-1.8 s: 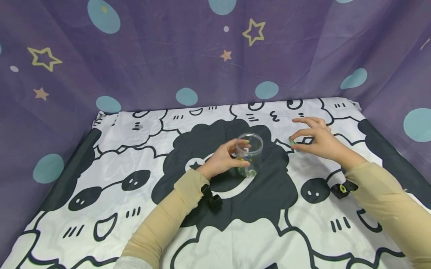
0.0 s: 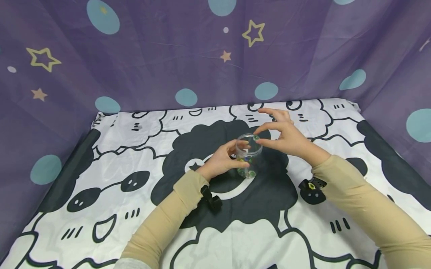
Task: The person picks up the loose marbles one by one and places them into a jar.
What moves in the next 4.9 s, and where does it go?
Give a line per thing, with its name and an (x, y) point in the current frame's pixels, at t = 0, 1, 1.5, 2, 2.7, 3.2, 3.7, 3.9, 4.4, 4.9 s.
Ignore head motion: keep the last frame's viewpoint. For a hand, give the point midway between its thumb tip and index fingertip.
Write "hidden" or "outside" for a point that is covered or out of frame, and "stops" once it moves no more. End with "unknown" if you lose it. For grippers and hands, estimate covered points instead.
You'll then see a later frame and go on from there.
right hand: (251, 139) (268, 135) (275, 132) (286, 130) (290, 135) (293, 146) (295, 150) stops

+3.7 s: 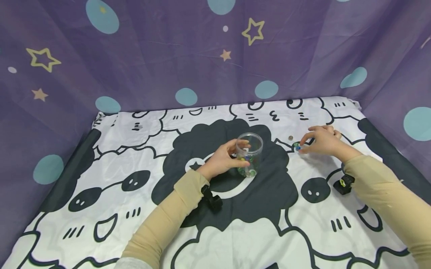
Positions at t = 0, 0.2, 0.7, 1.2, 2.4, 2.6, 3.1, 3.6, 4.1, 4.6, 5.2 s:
blue glass marble: (298, 149) (298, 149) (298, 149) (298, 147) (298, 139) (296, 138) (291, 136) (288, 133) (286, 128) (277, 127) (264, 130)
right hand: (296, 149) (296, 150) (295, 150) (294, 150) (294, 142) (292, 141) (288, 139) (284, 136) (282, 131) (273, 129) (259, 132)

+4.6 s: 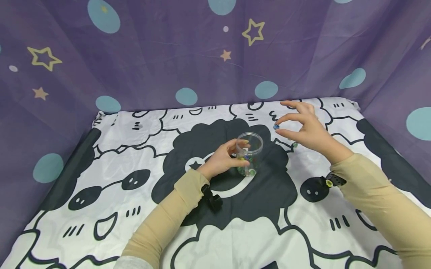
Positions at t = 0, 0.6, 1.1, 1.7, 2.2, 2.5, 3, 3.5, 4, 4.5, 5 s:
blue glass marble: (276, 127) (264, 129) (255, 133) hidden hidden hidden hidden hidden hidden hidden hidden
right hand: (273, 129) (259, 131) (251, 135) (255, 134) (266, 133) (272, 131) (280, 129) (285, 133) (289, 140) (291, 143) (292, 145)

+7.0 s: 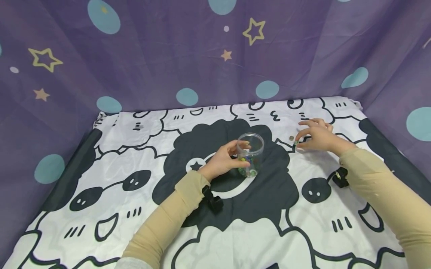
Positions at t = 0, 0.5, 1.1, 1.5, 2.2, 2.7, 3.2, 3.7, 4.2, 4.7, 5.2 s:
green glass marble: (296, 145) (295, 142) (291, 141) (288, 140) (277, 137) (266, 135) (259, 136) hidden hidden hidden hidden
right hand: (292, 145) (292, 143) (287, 143) (284, 143) (274, 139) (262, 137) (255, 138) (261, 136) (269, 133) (277, 127) (282, 125)

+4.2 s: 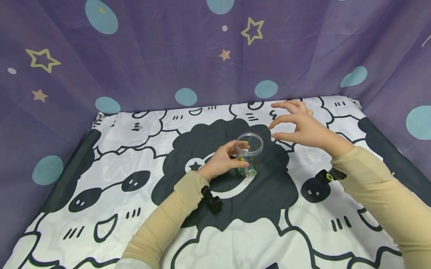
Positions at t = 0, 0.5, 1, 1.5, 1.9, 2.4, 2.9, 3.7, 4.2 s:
right hand: (268, 133) (276, 127) (281, 125) (284, 130) (286, 135) stops

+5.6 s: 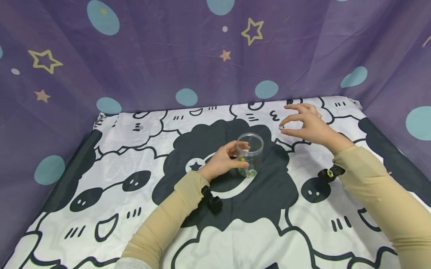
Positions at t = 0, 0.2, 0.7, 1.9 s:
grayish glass marble: (281, 128) (277, 127) (266, 130) hidden
right hand: (277, 131) (274, 131) (262, 132) (261, 136)

